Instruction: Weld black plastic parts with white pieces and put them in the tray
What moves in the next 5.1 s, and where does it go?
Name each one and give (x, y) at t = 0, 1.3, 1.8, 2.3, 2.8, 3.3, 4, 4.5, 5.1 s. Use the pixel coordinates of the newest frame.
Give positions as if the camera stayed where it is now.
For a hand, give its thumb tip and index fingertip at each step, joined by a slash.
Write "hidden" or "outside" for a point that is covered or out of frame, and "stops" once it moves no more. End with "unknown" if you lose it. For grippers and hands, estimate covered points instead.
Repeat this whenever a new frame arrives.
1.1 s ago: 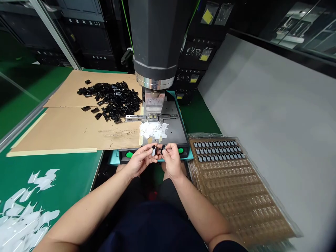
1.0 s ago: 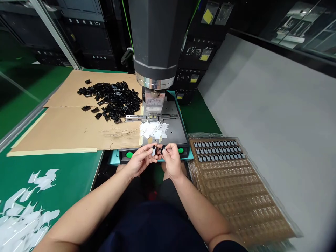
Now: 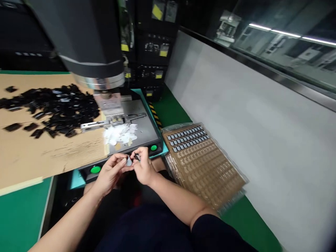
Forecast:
black and white plastic part: (129, 161) hidden hidden hidden (210, 142) stops
black and white plastic part: (137, 157) (213, 143) stops
thin white piece: hidden hidden hidden hidden hidden hidden (112, 130) (98, 129) (118, 118)
thin white piece: hidden hidden hidden hidden hidden hidden (131, 136) (133, 125) (123, 118)
right hand: (134, 161)/(136, 153) (214, 145)/(215, 143) (211, 146)/(212, 143) (200, 139)/(201, 136) (138, 139)/(135, 135) (137, 136)/(133, 133) (134, 138)/(132, 138) (135, 124)/(132, 125) (123, 121)/(119, 116)

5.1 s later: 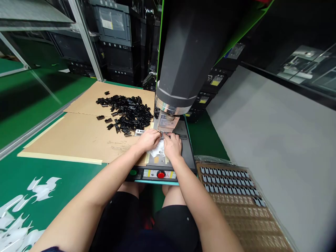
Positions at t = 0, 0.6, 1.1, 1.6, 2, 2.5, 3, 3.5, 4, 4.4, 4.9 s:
black plastic part: hidden hidden (126, 145) (125, 145) (125, 143) (159, 135) (161, 134) hidden hidden hidden hidden
black plastic part: hidden hidden (132, 145) (131, 144) (166, 138) (164, 136) (166, 135) hidden hidden hidden hidden
black plastic part: hidden hidden hidden hidden hidden hidden hidden hidden (113, 132) (114, 132) (133, 146)
black plastic part: hidden hidden hidden hidden hidden hidden hidden hidden (117, 128) (117, 129) (137, 143)
left hand: (160, 138)/(160, 138) (129, 134)/(127, 128) (133, 148)/(129, 141) (125, 148)/(125, 147) (125, 146)/(126, 145) (161, 136)/(161, 133) (151, 145)/(151, 135) (134, 171)/(139, 152) (122, 134)/(119, 126) (119, 134)/(118, 127) (131, 149)/(139, 144)
right hand: (165, 139)/(162, 134) (170, 150)/(169, 143) (165, 150)/(163, 144) (133, 147)/(132, 144) (166, 141)/(163, 136) (165, 137)/(165, 133) (176, 150)/(175, 140) (187, 172)/(185, 158) (167, 152)/(172, 139) (167, 150)/(174, 136) (168, 150)/(173, 138)

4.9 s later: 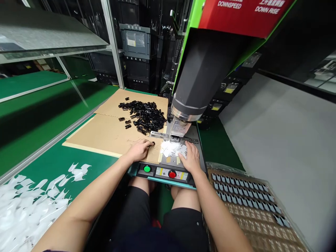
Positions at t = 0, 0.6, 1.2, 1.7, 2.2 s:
black plastic part: hidden (174, 136) (174, 151) (174, 165) (173, 168)
black plastic part: hidden (181, 138) (180, 151) (178, 166) (182, 169)
left hand: (147, 148)/(153, 144) (174, 139)/(176, 134) (174, 156)/(172, 150) (174, 170)/(171, 163) (172, 169)/(170, 164)
right hand: (180, 153)/(186, 142) (177, 139)/(179, 135) (177, 154)/(179, 149) (175, 169)/(177, 163) (181, 169)/(182, 163)

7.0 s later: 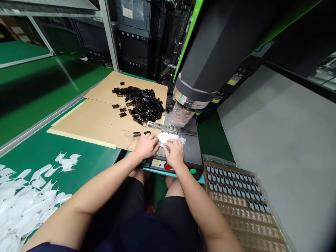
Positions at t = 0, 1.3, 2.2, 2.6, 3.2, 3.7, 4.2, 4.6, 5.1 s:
black plastic part: (137, 134) (137, 134) (137, 134) (137, 134) (140, 134) (137, 132) (162, 128) (171, 128) (173, 128)
black plastic part: (147, 133) (147, 133) (147, 133) (147, 133) (147, 133) (147, 129) (179, 130) (176, 129) (177, 128)
thin white piece: (159, 141) (154, 142) (171, 127) (171, 129) (172, 127) (172, 127) (172, 127) hidden hidden
thin white piece: (165, 145) (163, 144) (179, 131) (176, 130) (176, 129) (176, 129) (176, 129) hidden hidden
left hand: (160, 145)/(157, 144) (152, 143)/(150, 145) (171, 131)/(171, 132) (171, 135)/(174, 131) (139, 136)/(142, 131) (137, 134)/(137, 134) (161, 132)/(162, 129) (173, 132)/(173, 129) (148, 156)/(152, 139)
right hand: (165, 148)/(163, 146) (163, 147)/(162, 147) (180, 133)/(179, 131) (178, 136)/(176, 128) (150, 133)/(147, 131) (147, 132)/(147, 130) (179, 132)/(178, 129) (176, 133)/(176, 129) (194, 163)/(195, 152)

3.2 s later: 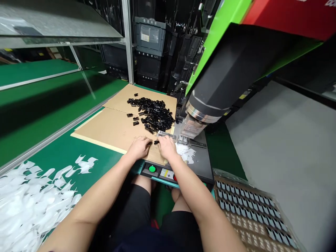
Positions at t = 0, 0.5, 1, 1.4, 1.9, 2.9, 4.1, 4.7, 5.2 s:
black plastic part: (149, 143) (147, 140) (172, 138) (181, 139) (182, 139) hidden (180, 138) (178, 167) (176, 168)
black plastic part: (156, 142) (157, 139) (188, 142) (185, 140) (186, 140) hidden (188, 140) (189, 171) (191, 174)
left hand: (149, 145)/(153, 140) (148, 142)/(147, 142) (171, 142)/(171, 139) (182, 143)/(182, 140) (157, 166)/(161, 149) (177, 162)/(173, 144) (182, 139)/(182, 137) (183, 175)/(180, 167) (182, 175)/(179, 169)
right hand: (160, 142)/(157, 141) (157, 142)/(157, 139) (188, 143)/(187, 140) (185, 144)/(185, 140) (203, 177)/(205, 165) (181, 160)/(191, 149) (188, 140)/(188, 137) (184, 173)/(186, 165) (187, 175)/(188, 169)

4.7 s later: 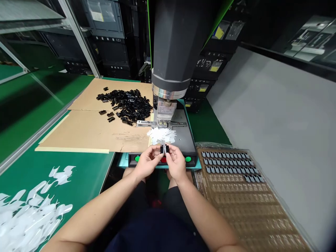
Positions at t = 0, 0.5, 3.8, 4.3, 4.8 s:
black plastic part: (162, 149) (160, 151) (240, 178) stops
black plastic part: (167, 148) (169, 151) (245, 179) stops
left hand: (164, 154)/(162, 148) (162, 154)/(160, 150) (131, 147)/(128, 145) (157, 145)/(155, 144) (155, 135)/(155, 136)
right hand: (165, 152)/(167, 144) (167, 153)/(169, 147) (221, 162)/(222, 157) (174, 143)/(170, 141) (176, 135)/(174, 136)

